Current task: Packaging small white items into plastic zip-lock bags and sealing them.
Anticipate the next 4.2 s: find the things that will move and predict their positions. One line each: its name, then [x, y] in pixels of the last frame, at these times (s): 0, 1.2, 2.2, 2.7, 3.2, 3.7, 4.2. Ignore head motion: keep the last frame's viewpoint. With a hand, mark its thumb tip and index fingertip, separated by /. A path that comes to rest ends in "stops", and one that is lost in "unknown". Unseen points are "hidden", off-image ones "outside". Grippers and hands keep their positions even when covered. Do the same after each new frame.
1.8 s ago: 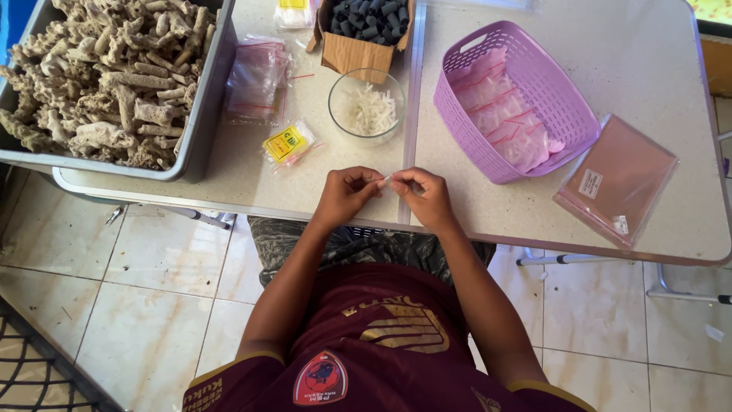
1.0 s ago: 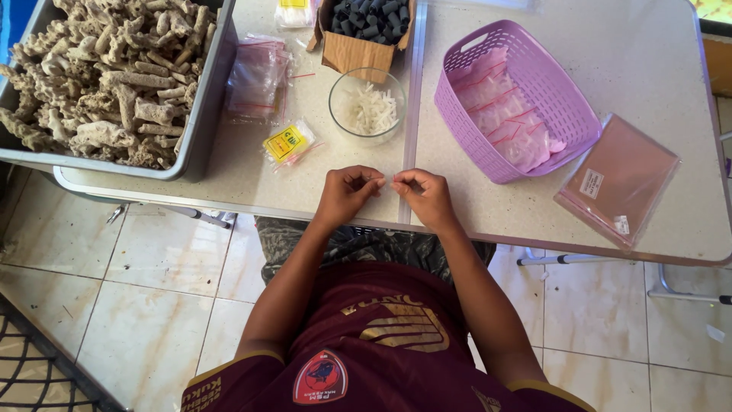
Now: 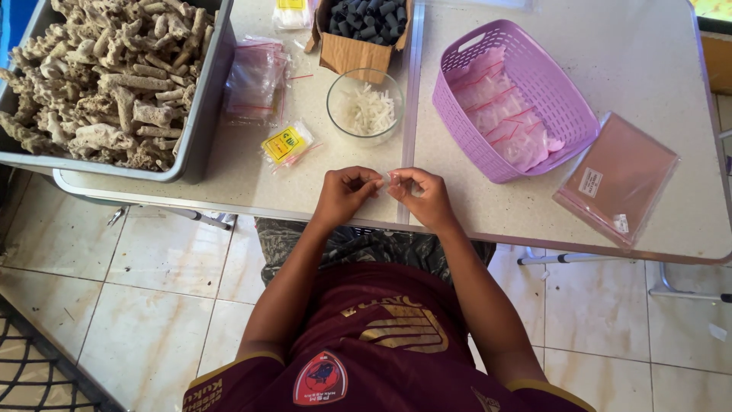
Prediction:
small clear zip-lock bag: [385, 181] [388, 184] [489, 136] [492, 111] hidden hidden hidden
left hand: [381, 184]/[382, 180] [384, 186]/[384, 181] [389, 187]/[384, 174] [387, 186]/[385, 175] [385, 181]/[385, 172] [347, 168]/[346, 165] [295, 155]/[296, 144]
right hand: [387, 187]/[390, 176] [393, 181]/[391, 179] [518, 129]/[507, 126] [513, 122]/[491, 114] [397, 168]/[400, 170] [392, 170]/[400, 179] [392, 170]/[399, 179]

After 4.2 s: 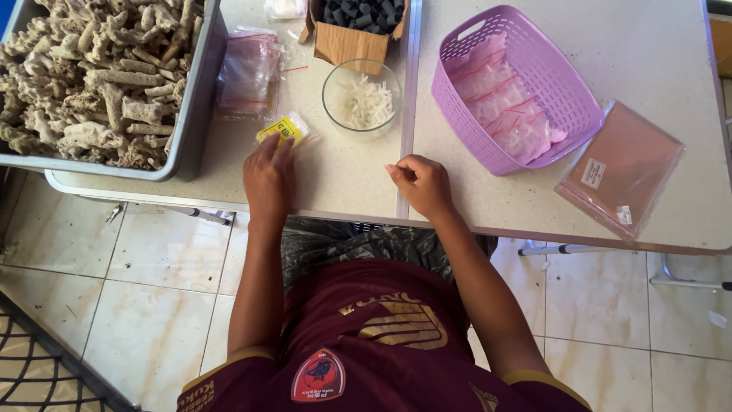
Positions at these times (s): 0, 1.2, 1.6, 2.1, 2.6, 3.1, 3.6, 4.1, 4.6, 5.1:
small clear zip-lock bag: hidden hidden hidden hidden [306, 145] [359, 162] [367, 167] [368, 161] [386, 170] [383, 174]
left hand: [290, 152]/[292, 141] [291, 154]/[302, 149] [292, 151]/[297, 140] [292, 150]/[297, 151] [298, 151]/[300, 150] [360, 157]/[355, 144] [365, 158]/[363, 138] [369, 163]/[361, 139] [385, 180]/[379, 156] [381, 182]/[380, 158]

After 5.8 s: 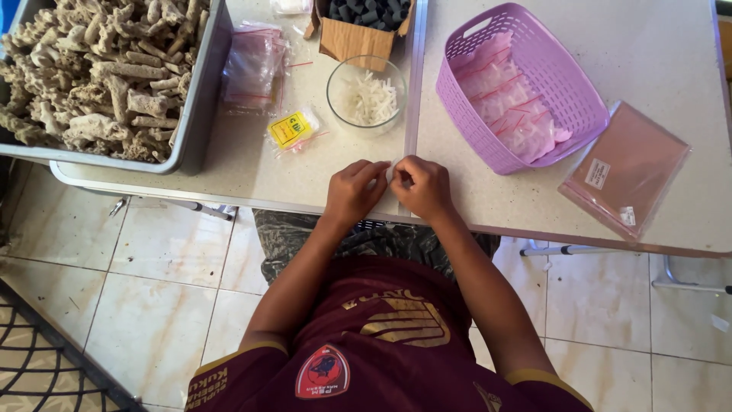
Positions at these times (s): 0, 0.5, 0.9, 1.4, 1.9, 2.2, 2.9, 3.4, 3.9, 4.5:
left hand: [381, 171]/[388, 167] [387, 175]/[390, 160] [389, 179]/[398, 162] [397, 183]/[392, 159] [391, 178]/[391, 159] [393, 177]/[392, 160] [383, 167]/[380, 158] [379, 167]/[377, 154] [387, 177]/[387, 153] [394, 193]/[395, 163]
right hand: [396, 174]/[398, 176] [396, 169]/[398, 172] [398, 173]/[402, 175] [399, 175]/[400, 171] [384, 183]/[388, 176] [391, 175]/[391, 173] [398, 163]/[394, 167] [398, 162]/[398, 165] [399, 168]/[392, 175] [398, 169]/[394, 178]

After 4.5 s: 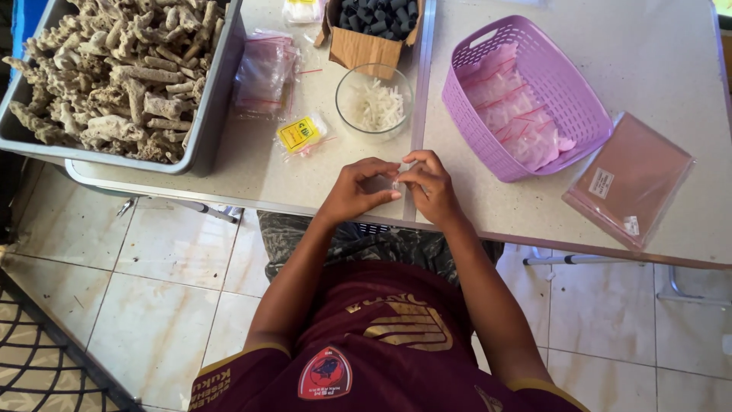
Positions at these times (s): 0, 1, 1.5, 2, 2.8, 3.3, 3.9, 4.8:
pinch of small white pieces: hidden hidden hidden hidden hidden [397, 94] [403, 170] hidden
left hand: [399, 197]/[401, 168] [400, 195]/[397, 169] [400, 193]/[397, 174] [396, 183]/[388, 163] [399, 184]/[393, 166] [398, 183]/[391, 165] [399, 187]/[391, 166] [400, 192]/[396, 168]
right hand: [403, 174]/[399, 182] [403, 179]/[392, 184] [404, 180]/[391, 185] [409, 163]/[411, 156] [387, 98]/[388, 108] [396, 100]/[398, 99] [405, 165]/[411, 166] [395, 172]/[402, 171]

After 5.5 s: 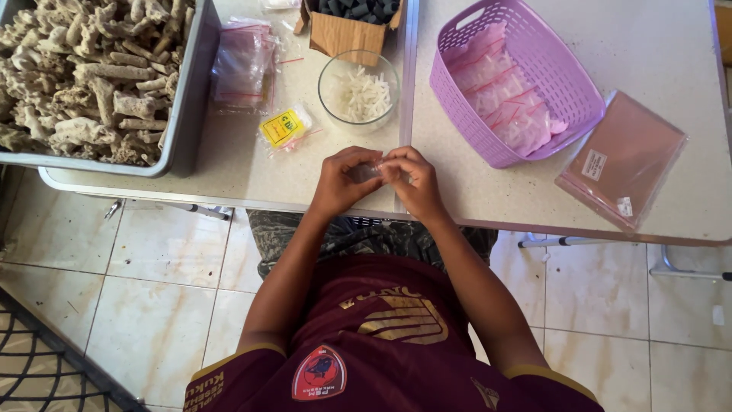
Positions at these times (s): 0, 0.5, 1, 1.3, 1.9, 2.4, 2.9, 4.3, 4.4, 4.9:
left hand: [386, 181]/[381, 159] [379, 171]/[379, 149] [381, 175]/[381, 156] [383, 180]/[385, 166] [383, 175]/[385, 161] [379, 167]/[382, 164] [374, 159]/[376, 155] [379, 166]/[379, 162] stops
right hand: [380, 167]/[379, 168] [385, 164]/[388, 161] [378, 171]/[389, 144] [376, 172]/[381, 164] [382, 166]/[385, 163] [384, 165]/[386, 159] [384, 167]/[386, 158] [382, 173]/[382, 167] [379, 174]/[383, 154] [382, 168]/[382, 165]

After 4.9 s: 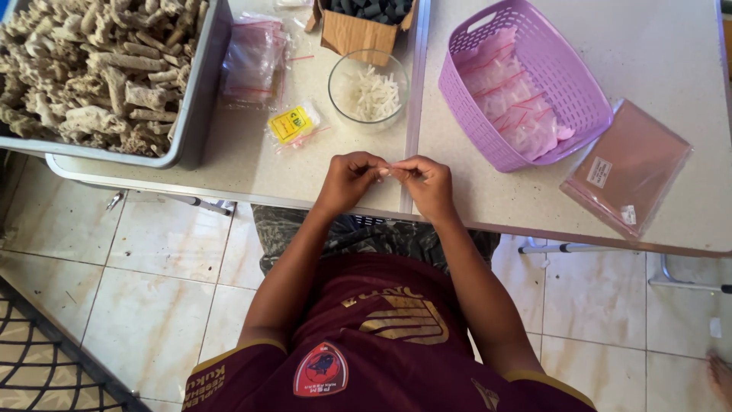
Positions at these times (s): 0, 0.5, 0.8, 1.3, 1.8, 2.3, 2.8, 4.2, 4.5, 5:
left hand: [389, 172]/[390, 168] [390, 172]/[390, 169] [390, 173]/[393, 168] [393, 178]/[394, 172] [385, 164]/[383, 157] [386, 162]/[385, 156] [379, 156]/[379, 151] stops
right hand: [389, 168]/[390, 166] [391, 167]/[392, 165] [393, 170]/[390, 155] [391, 167]/[390, 168] [394, 168]/[395, 162] [399, 165]/[401, 161] [416, 163]/[419, 157] [424, 147]/[419, 139] [414, 155]/[412, 155] [412, 158]/[410, 158]

